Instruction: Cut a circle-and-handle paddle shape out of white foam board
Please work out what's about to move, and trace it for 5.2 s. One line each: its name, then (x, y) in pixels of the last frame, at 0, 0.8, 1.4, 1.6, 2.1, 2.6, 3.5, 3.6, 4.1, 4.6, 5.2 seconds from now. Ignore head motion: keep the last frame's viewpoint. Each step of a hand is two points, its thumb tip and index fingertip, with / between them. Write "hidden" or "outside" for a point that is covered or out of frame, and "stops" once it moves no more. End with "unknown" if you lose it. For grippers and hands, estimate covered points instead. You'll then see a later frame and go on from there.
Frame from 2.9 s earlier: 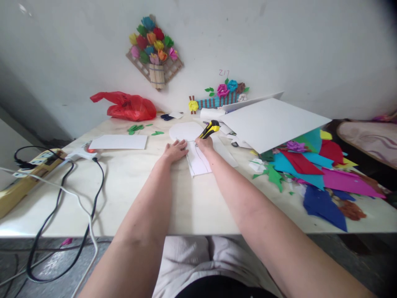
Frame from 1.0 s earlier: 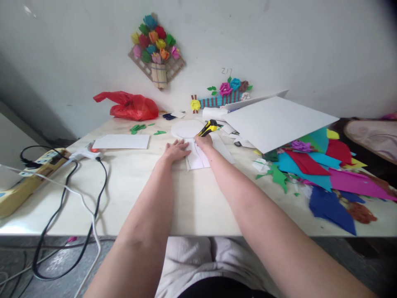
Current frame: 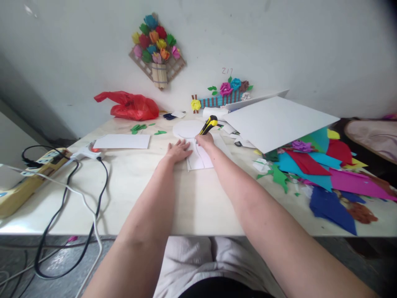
left hand: (192, 150)/(190, 143) (193, 163)/(187, 144) (196, 163)/(191, 144) stops

